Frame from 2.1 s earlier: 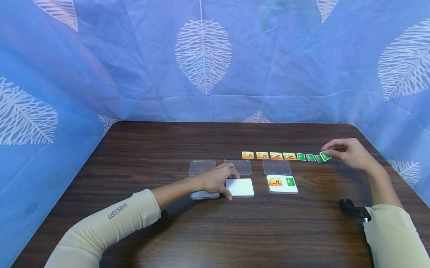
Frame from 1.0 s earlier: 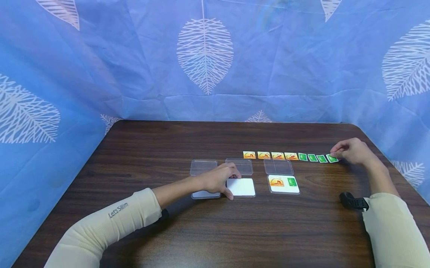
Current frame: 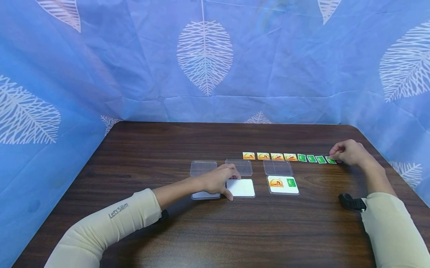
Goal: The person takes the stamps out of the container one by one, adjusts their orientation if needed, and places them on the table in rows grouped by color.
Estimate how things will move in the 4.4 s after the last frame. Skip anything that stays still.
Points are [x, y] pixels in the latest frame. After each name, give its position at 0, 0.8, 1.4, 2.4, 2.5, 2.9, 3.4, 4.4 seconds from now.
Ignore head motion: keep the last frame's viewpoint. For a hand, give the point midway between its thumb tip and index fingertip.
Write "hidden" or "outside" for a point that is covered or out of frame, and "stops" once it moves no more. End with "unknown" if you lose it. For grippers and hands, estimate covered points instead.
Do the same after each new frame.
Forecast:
left hand: [243, 189] [260, 184] [286, 184] [287, 186] [287, 186] [288, 181] [287, 178] [285, 176]
right hand: [336, 156] [326, 150] [319, 151] [313, 153] [311, 155] [295, 173] [284, 181] [280, 182]

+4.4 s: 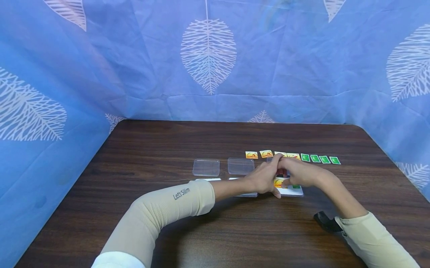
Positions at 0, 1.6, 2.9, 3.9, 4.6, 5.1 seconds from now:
orange and yellow stamp: [280, 182] hidden [293, 161] [271, 150] [263, 149] [274, 144]
left hand: [289, 176] [289, 178] [287, 187] stops

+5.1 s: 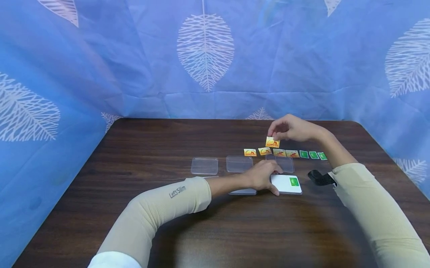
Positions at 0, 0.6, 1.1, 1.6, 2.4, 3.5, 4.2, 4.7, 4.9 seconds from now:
orange and yellow stamp: [273, 142] [277, 143] [262, 146] [267, 141] [247, 149] [242, 150] [238, 152] stops
right hand: [276, 138] [281, 138] [266, 142] [269, 137] [252, 145] [247, 144] [243, 146] stops

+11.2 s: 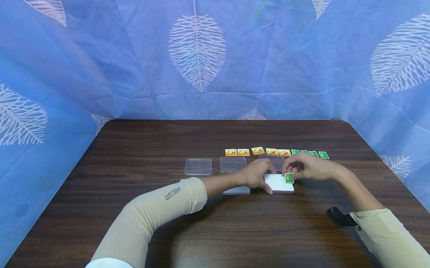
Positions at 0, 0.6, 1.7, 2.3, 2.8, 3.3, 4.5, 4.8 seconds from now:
green stamp: [289, 178] [299, 177] [316, 171] [323, 164] [329, 161] [333, 158] stops
right hand: [291, 177] [304, 173] [319, 166] [328, 159] [335, 155] [340, 153] [337, 152] [336, 152]

